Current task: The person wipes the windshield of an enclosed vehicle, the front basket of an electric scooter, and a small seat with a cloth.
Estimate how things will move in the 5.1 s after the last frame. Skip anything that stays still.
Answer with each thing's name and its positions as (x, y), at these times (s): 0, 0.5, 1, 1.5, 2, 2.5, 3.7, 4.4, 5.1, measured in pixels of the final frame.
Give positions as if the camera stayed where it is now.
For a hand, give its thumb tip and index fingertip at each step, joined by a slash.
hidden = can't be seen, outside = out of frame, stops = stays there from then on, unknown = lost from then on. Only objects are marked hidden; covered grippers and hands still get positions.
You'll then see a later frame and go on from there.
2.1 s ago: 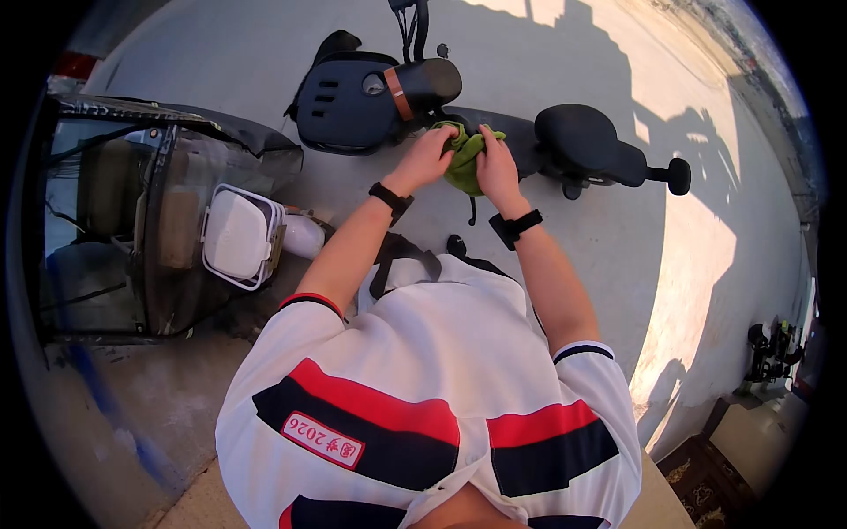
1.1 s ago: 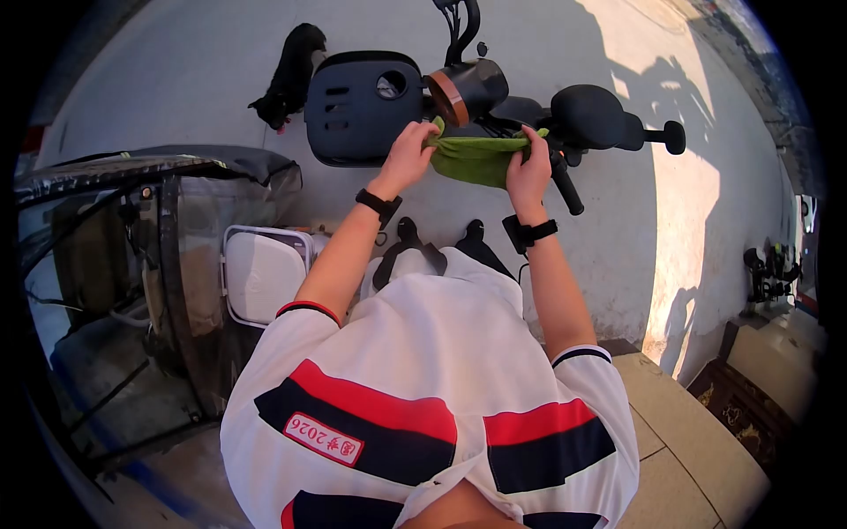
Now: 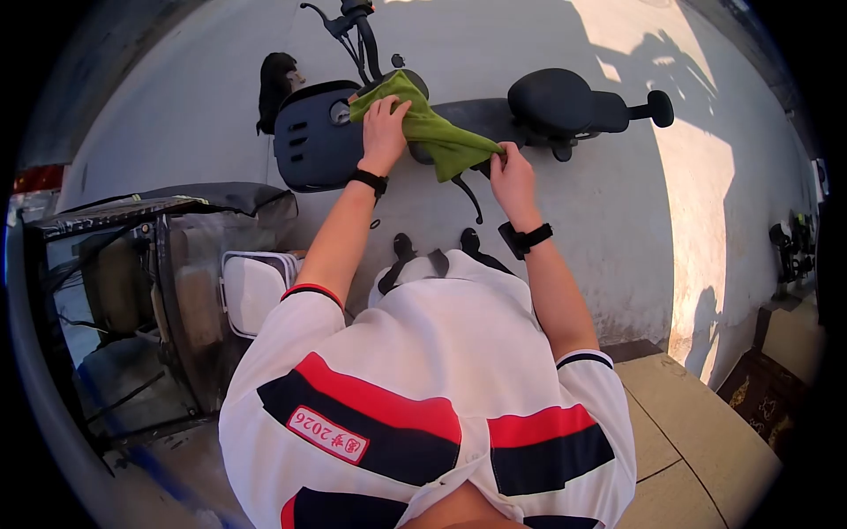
green cleaning cloth: (430, 130) (465, 152) (507, 178) (474, 175) (464, 159) (480, 161) (460, 179) (405, 207) (289, 232)
left hand: (397, 122)/(408, 102) (408, 147)/(409, 130) (454, 181)/(442, 167) (412, 146)/(406, 139) (433, 139)/(433, 123) (470, 158)/(478, 142) (421, 188)/(413, 175) (337, 239)/(332, 240) (267, 266)/(260, 266)
right hand: (496, 153)/(499, 148) (522, 160)/(526, 164) (560, 172)/(564, 171) (537, 188)/(545, 188) (486, 181)/(502, 154) (490, 183)/(499, 153) (487, 179)/(490, 150) (449, 181)/(445, 153) (319, 185)/(321, 181)

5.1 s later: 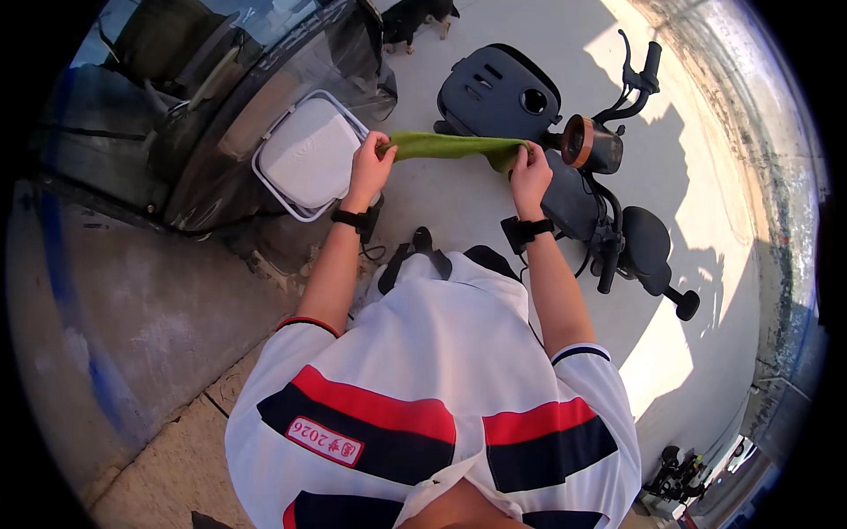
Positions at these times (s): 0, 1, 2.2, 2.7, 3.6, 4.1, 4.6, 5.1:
green cleaning cloth: (454, 147) (496, 104) (504, 111) (493, 106) (509, 116) (493, 111) (498, 123) (493, 109)
left hand: (395, 148)/(386, 141) (456, 105)/(454, 98) (498, 103)/(510, 82) (469, 105)/(477, 75) (504, 111)/(520, 92) (477, 106)/(479, 77) (486, 109)/(493, 88) (477, 96)/(477, 75)
right hand: (522, 147)/(522, 145) (535, 107)/(541, 103) (521, 140)/(530, 130) (508, 125)/(522, 107) (512, 138)/(526, 125) (508, 135)/(520, 120) (518, 150)/(524, 139) (511, 134)/(523, 115)

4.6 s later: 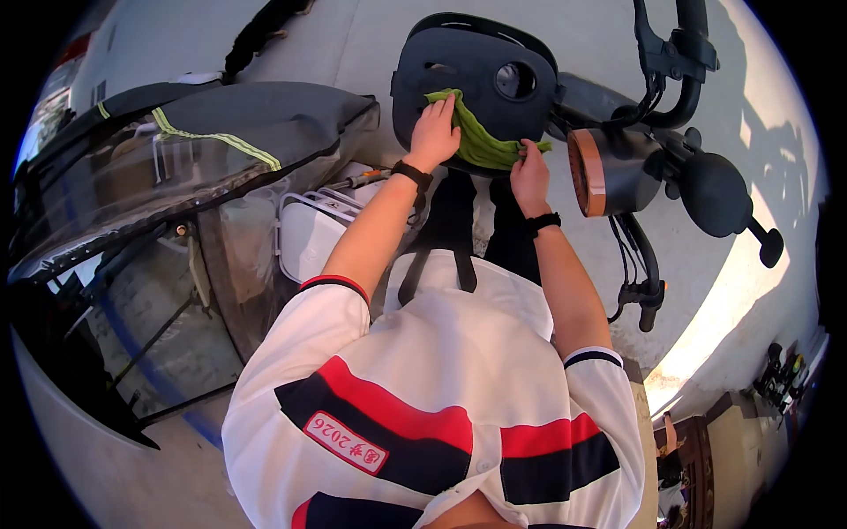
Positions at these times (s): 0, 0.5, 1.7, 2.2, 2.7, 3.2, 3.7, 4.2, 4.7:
green cleaning cloth: (480, 139) (465, 129) (499, 140) (460, 126) (481, 127) (503, 128) (490, 121) (499, 129) (491, 111)
left hand: (457, 129)/(451, 93) (436, 118)/(421, 87) (484, 141)/(495, 105) (404, 122)/(389, 99) (464, 120)/(450, 83) (497, 139)/(511, 107) (486, 108)/(487, 72) (485, 145)/(497, 111) (492, 87)/(489, 41)
right hand: (521, 160)/(524, 140) (502, 150)/(506, 119) (520, 160)/(526, 127) (506, 146)/(519, 118) (500, 156)/(515, 123) stops

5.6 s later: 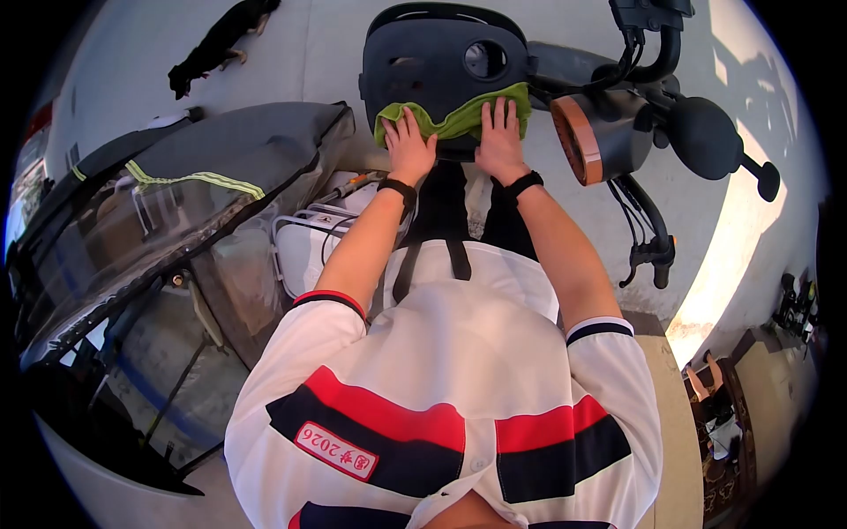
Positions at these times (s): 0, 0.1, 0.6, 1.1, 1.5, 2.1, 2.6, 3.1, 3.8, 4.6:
green cleaning cloth: (453, 120) (453, 120) (448, 111) (461, 110) (449, 112) (458, 128) (436, 140) (470, 157) (600, 218) (638, 225)
left hand: (434, 138)/(403, 107) (438, 138)/(405, 108) (423, 102)/(393, 72) (446, 114)/(436, 77) (420, 121)/(391, 89) (438, 143)/(440, 121) (413, 136)/(410, 121) (451, 141)/(452, 132) (541, 130)/(539, 112) (626, 168)/(649, 134)

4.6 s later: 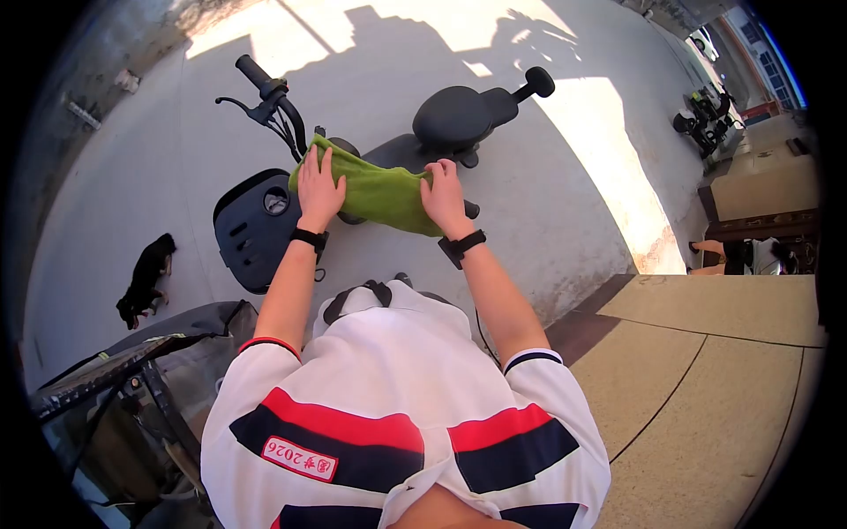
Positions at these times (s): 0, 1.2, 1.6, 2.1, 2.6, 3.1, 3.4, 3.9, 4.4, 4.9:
green cleaning cloth: (379, 192) (417, 201) (440, 200) (413, 196) (424, 192) (424, 192) (429, 194) (437, 198) (396, 217) (402, 220)
left hand: (341, 176)/(327, 147) (367, 179)/(366, 166) (415, 191)/(406, 167) (392, 192)/(381, 170) (426, 209)/(414, 176) (429, 193)/(413, 174) (427, 192)/(416, 174) (411, 193)/(413, 179) (358, 215)/(361, 204) (360, 211)/(363, 201)
right hand: (425, 179)/(428, 168) (457, 191)/(454, 183) (488, 194)/(488, 187) (433, 195)/(440, 176) (425, 208)/(436, 190) (429, 207)/(442, 191) (444, 209)/(449, 196) (442, 231)/(446, 224) (421, 220)/(427, 211) (426, 235)/(435, 231)

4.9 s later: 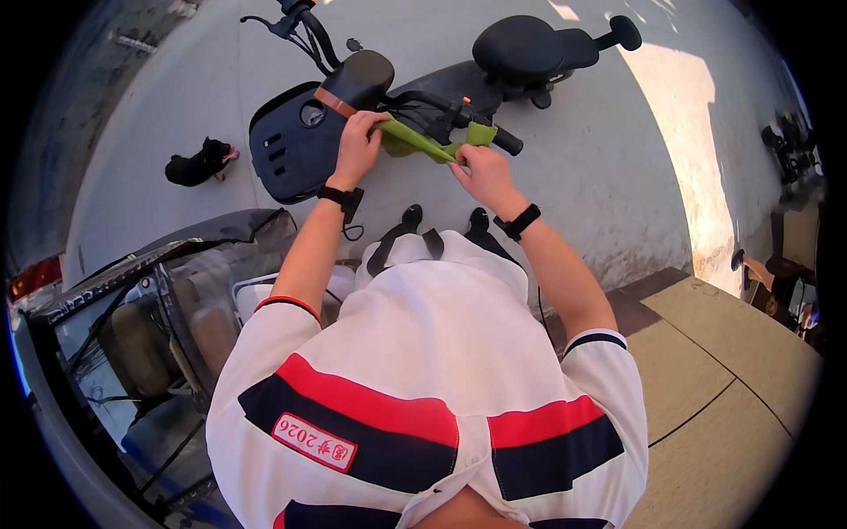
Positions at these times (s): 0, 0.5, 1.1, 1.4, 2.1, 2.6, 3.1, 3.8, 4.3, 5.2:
green cleaning cloth: (426, 143) (482, 150) (438, 130) (401, 124) (375, 109) (397, 105) (422, 110) (472, 119) (459, 115) (480, 133)
left hand: (380, 128)/(384, 117) (432, 125)/(435, 115) (381, 135)/(379, 127) (351, 133)/(347, 128) (329, 105)/(322, 87) (363, 95)/(361, 69) (371, 104)/(376, 93) (470, 119)/(477, 100) (443, 118)/(442, 92) (454, 126)/(462, 105)
right hand: (452, 163)/(463, 161) (518, 143)/(531, 148) (447, 126)/(448, 101) (417, 121)/(410, 94) (411, 114)/(410, 87) (440, 108)/(435, 91) (465, 114)/(459, 104) (492, 147)/(504, 124) (472, 136)/(481, 103) (498, 138)/(502, 120)

